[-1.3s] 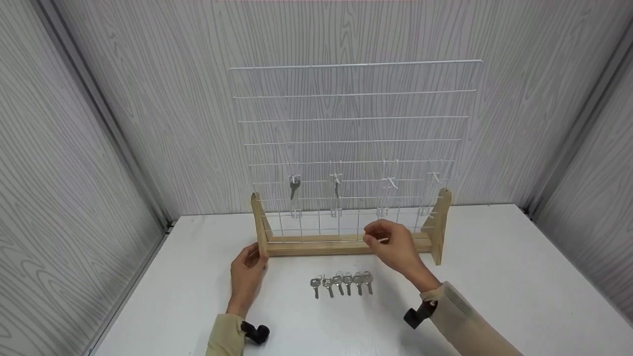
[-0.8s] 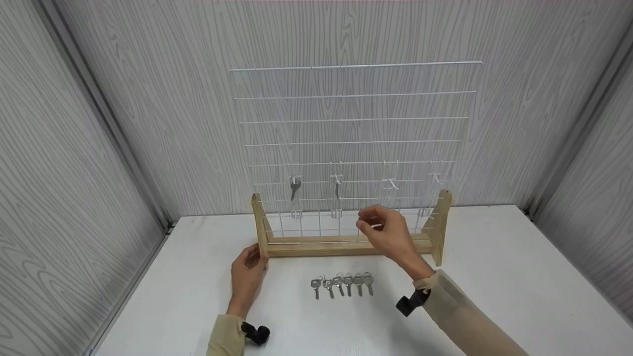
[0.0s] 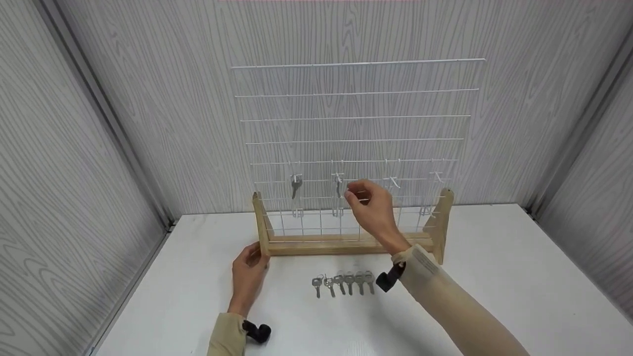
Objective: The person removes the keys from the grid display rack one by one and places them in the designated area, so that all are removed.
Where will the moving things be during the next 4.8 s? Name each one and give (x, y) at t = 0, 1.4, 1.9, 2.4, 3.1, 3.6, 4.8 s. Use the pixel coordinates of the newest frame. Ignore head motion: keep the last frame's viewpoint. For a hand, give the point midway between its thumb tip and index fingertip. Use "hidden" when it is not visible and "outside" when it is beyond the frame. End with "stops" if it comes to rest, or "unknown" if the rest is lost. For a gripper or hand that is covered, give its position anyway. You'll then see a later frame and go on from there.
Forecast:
silver key with ring: (338, 186) (344, 194) (351, 202) (361, 222) (373, 241) (375, 252) (378, 275)
right hand: (342, 186) (341, 179) (348, 188) (361, 209) (374, 228) (373, 237) (377, 259)

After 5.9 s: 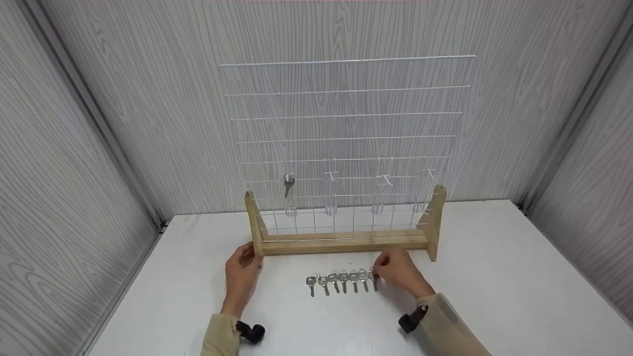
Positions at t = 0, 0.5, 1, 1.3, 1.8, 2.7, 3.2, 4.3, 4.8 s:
right hand: (372, 264) (370, 260) (363, 249) (359, 241) (347, 221) (302, 192) (290, 179) (285, 173) (286, 173)

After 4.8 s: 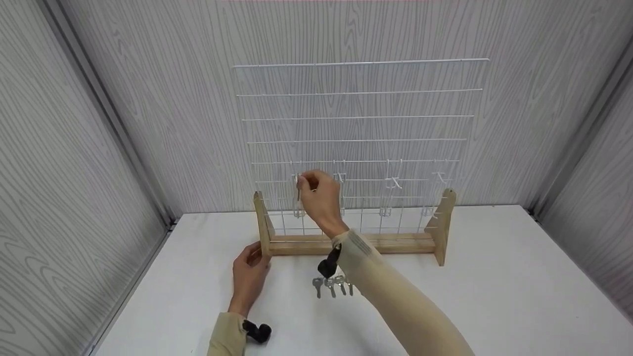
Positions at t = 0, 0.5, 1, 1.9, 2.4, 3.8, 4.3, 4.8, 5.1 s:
silver key with ring: (299, 190) (298, 192) (296, 193) (323, 200) (342, 208) (384, 255) (389, 266) (390, 272) (390, 277)
right hand: (295, 174) (295, 176) (294, 177) (322, 185) (343, 192) (383, 239) (386, 249) (388, 257) (389, 262)

